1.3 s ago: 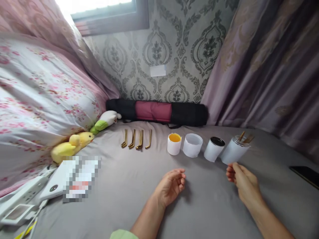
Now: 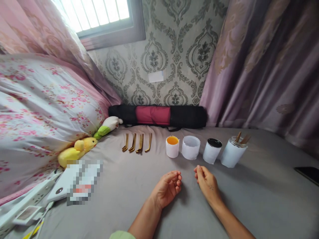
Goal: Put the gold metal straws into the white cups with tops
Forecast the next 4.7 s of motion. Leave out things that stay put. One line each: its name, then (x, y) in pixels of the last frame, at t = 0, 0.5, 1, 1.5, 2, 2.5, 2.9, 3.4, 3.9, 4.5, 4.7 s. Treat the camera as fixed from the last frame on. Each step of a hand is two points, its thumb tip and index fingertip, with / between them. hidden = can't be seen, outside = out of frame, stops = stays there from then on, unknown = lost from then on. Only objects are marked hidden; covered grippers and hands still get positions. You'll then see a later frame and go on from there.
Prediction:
left hand: (178, 174)/(179, 173) (175, 171)/(175, 170) (163, 162)/(162, 161) (156, 154)/(155, 154) (154, 151)/(153, 152) (149, 148)/(150, 148) (148, 147)/(150, 147) (149, 148)/(150, 148) stops

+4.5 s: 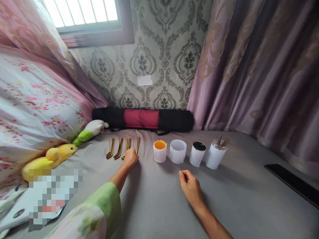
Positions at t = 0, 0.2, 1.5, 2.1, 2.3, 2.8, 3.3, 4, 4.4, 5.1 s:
gold metal straw: (139, 145) (139, 145) (139, 144) (141, 148) (142, 152) (144, 156) (147, 160) (146, 160) (150, 155) (167, 154)
left hand: (134, 156)/(136, 155) (134, 156)/(136, 155) (135, 153)/(137, 153) (142, 154)/(141, 154) (144, 158)/(144, 158) (151, 166)/(151, 164) (155, 168)/(156, 166) (157, 171)/(159, 170) (160, 177)/(161, 169) (163, 182)/(168, 174)

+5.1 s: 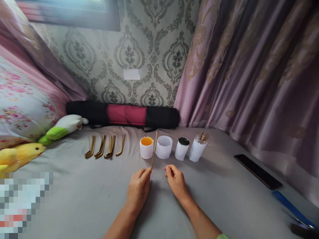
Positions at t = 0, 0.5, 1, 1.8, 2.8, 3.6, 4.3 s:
gold metal straw: (154, 150) (158, 167) (169, 159) (170, 165) (172, 164) (172, 165) (169, 167)
right hand: (167, 168)/(164, 171) (165, 169)/(162, 167) (162, 170)/(161, 166) (164, 168)/(162, 168) (167, 167)/(164, 166) (168, 167)/(165, 167) (179, 162)/(174, 163)

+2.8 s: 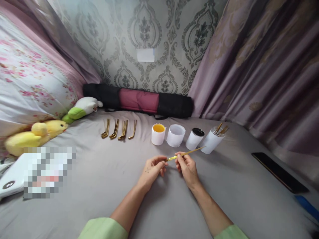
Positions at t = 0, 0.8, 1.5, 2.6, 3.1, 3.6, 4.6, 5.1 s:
gold metal straw: (185, 153) (185, 154) (182, 156) (180, 155) (191, 153) (220, 146) (246, 138) (252, 131)
left hand: (166, 162)/(168, 158) (166, 160)/(168, 160) (164, 159)/(166, 159) (162, 158)/(164, 158) (159, 157)/(160, 156) stops
right hand: (179, 155)/(176, 154) (181, 155)/(177, 155) (193, 152)/(187, 152) (200, 150)/(195, 151) (217, 147)/(210, 148) (258, 141)/(248, 142) (295, 132)/(283, 134) (311, 125)/(295, 127)

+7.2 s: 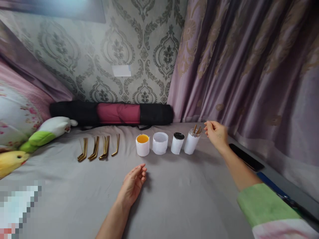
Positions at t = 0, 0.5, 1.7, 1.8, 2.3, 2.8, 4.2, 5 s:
left hand: (142, 168)/(144, 164) (142, 167)/(144, 164) (142, 168)/(144, 165) (142, 167)/(144, 165) (141, 167)/(143, 164) (142, 166)/(144, 164) (130, 156)/(130, 156) (118, 154)/(118, 153)
right hand: (207, 122)/(204, 124) (202, 127)/(200, 127) (204, 137)/(201, 138) (200, 139)/(198, 140) (176, 151)/(174, 153) (167, 159)/(165, 163) (165, 161)/(164, 165) (165, 162)/(164, 165)

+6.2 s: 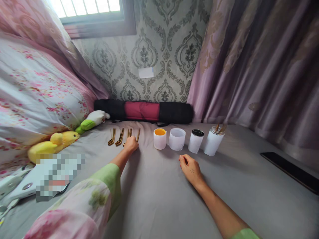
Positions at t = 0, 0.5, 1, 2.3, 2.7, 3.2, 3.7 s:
left hand: (136, 144)/(137, 143) (135, 144)/(137, 143) (135, 143)/(137, 143) (136, 142)/(137, 141) (137, 141)/(138, 140) (142, 140)/(141, 140) (147, 143)/(147, 142)

